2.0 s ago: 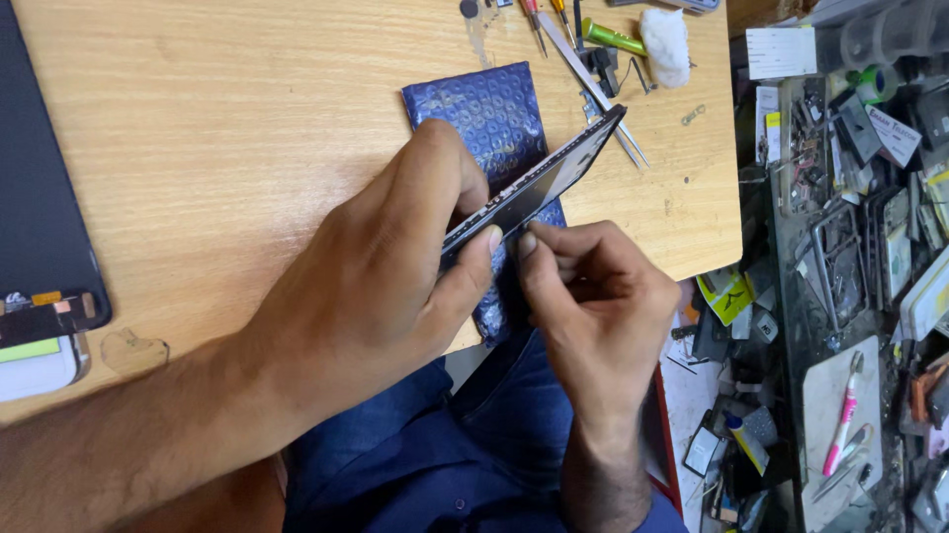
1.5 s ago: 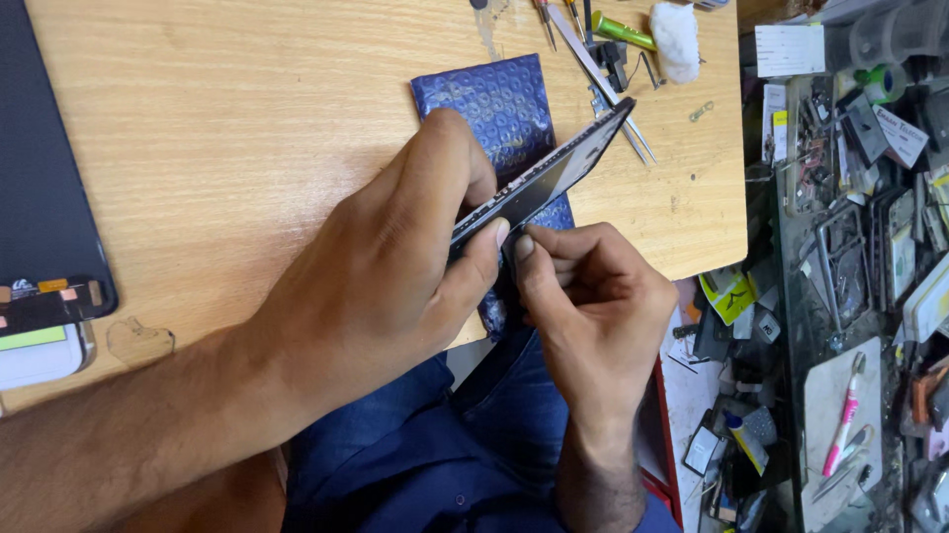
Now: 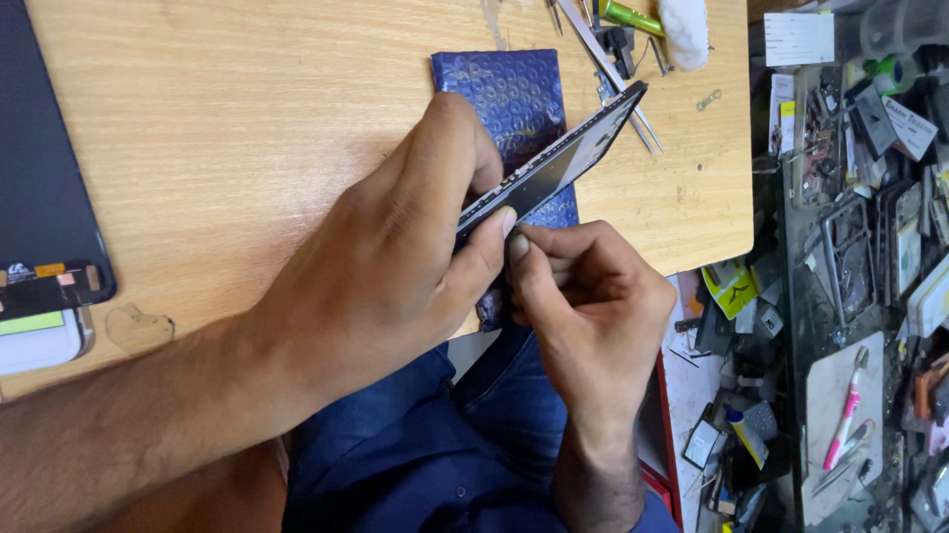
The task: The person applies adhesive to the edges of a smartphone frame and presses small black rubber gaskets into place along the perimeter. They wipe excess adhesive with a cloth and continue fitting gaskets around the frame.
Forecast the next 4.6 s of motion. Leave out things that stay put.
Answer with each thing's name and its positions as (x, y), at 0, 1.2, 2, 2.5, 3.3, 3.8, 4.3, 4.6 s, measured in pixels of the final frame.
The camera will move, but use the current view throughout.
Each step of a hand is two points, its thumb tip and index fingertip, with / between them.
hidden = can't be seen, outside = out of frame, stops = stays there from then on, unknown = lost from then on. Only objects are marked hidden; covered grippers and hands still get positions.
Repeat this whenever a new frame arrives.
small dark metal blade: hidden hidden hidden hidden hidden (609, 192) (598, 177) (589, 175)
right hand: (519, 249)/(521, 243) (507, 259)/(509, 254) (484, 283)/(489, 286) (466, 286)/(480, 288) (482, 287)/(490, 292) (617, 188)/(619, 187) (617, 168)/(620, 167) (599, 175)/(603, 174)

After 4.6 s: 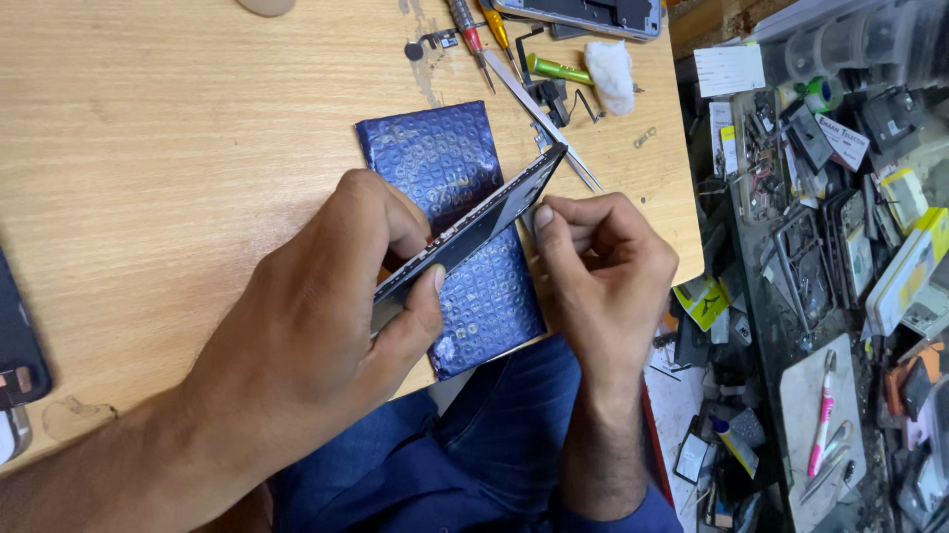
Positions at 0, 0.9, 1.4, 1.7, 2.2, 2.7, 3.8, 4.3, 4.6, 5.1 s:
black and silver smartphone frame: (463, 240) (455, 237) (456, 237) (451, 232) (442, 237) (447, 235) (434, 234) (434, 232) (447, 229) (448, 189)
small dark metal blade: (529, 221) (513, 228) hidden hidden hidden hidden hidden hidden (606, 267) (613, 246)
left hand: (445, 285)/(405, 245) (438, 282)/(395, 237) (435, 278)/(394, 238) (428, 275)/(388, 235) (421, 274)/(385, 239) (416, 275)/(376, 244) (406, 269)/(369, 246) (403, 264)/(369, 242) (429, 233)/(394, 197) (464, 285)/(473, 178)
right hand: (539, 221)/(543, 219) (521, 228)/(526, 229) (499, 242)/(506, 243) (490, 246)/(495, 243) (477, 263)/(483, 258) (452, 279)/(455, 275) (401, 333)/(419, 345) (409, 337)/(420, 343) (605, 286)/(635, 256) (519, 377)/(515, 306)

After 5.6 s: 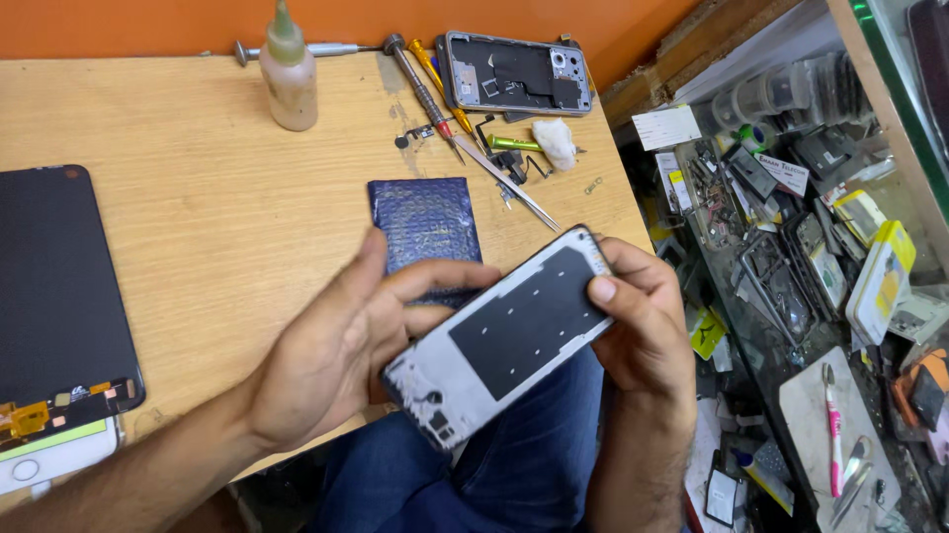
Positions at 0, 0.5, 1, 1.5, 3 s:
black and silver smartphone frame: (501, 338) (452, 309) (451, 310) (447, 306) (449, 314)
small dark metal blade: (555, 254) (556, 236) (467, 223) (451, 207) (454, 227)
left hand: (368, 230)/(500, 284) (440, 315)/(451, 281) (428, 306)/(451, 270) (418, 298)/(448, 270) (421, 301)/(465, 255)
right hand: (594, 282)/(570, 268) (546, 253)/(565, 202) (472, 222)/(475, 188) (455, 216)/(461, 191) (460, 225)/(461, 208)

